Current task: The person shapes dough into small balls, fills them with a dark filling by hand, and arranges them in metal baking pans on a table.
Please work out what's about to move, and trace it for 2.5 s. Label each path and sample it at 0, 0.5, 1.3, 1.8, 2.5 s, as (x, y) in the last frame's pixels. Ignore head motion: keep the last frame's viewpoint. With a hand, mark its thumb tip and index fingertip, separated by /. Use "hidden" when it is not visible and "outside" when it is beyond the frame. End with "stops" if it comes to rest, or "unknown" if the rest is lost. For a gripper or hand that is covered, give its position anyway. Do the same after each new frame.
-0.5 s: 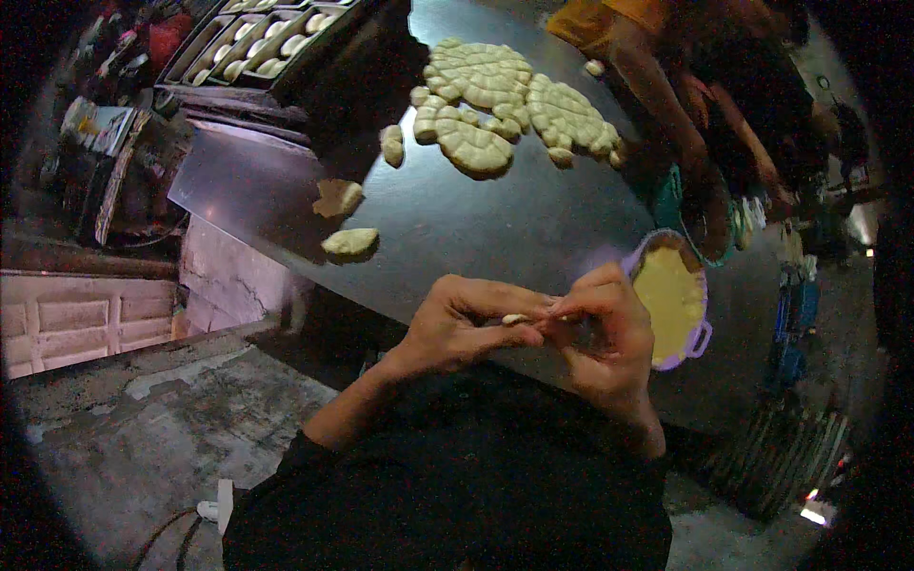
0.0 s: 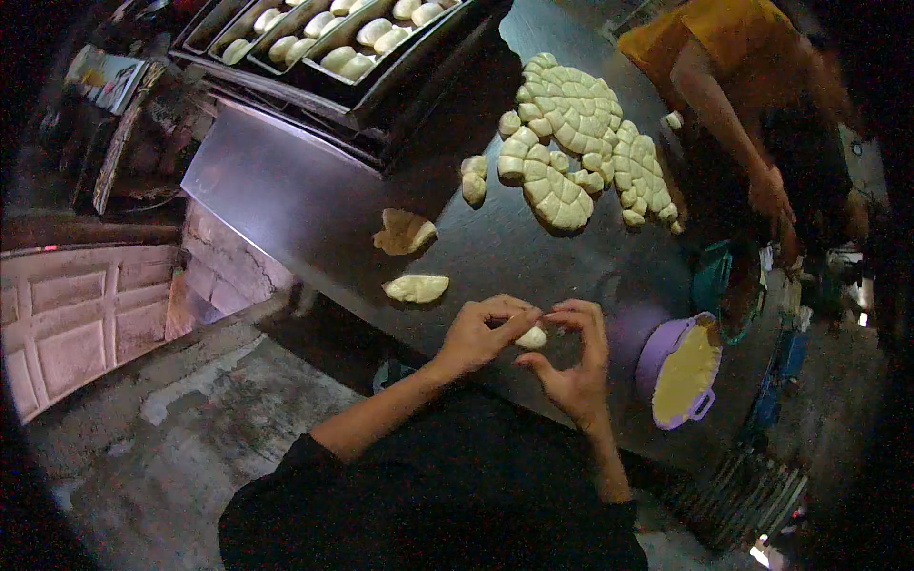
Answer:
pale dough piece: (474, 187) (471, 169) (623, 392) (676, 431) (631, 358)
pale dough piece: (474, 167) (558, 285) (629, 413) (650, 381) (705, 308)
left hand: (534, 324)/(537, 318) (481, 173)/(460, 153) (629, 389)/(635, 366) (683, 452)/(693, 419) (659, 308)/(660, 303)
right hand: (522, 352)/(552, 311) (539, 346)/(549, 333) (657, 447)/(668, 439) (686, 438)/(700, 397) (731, 286)/(714, 284)

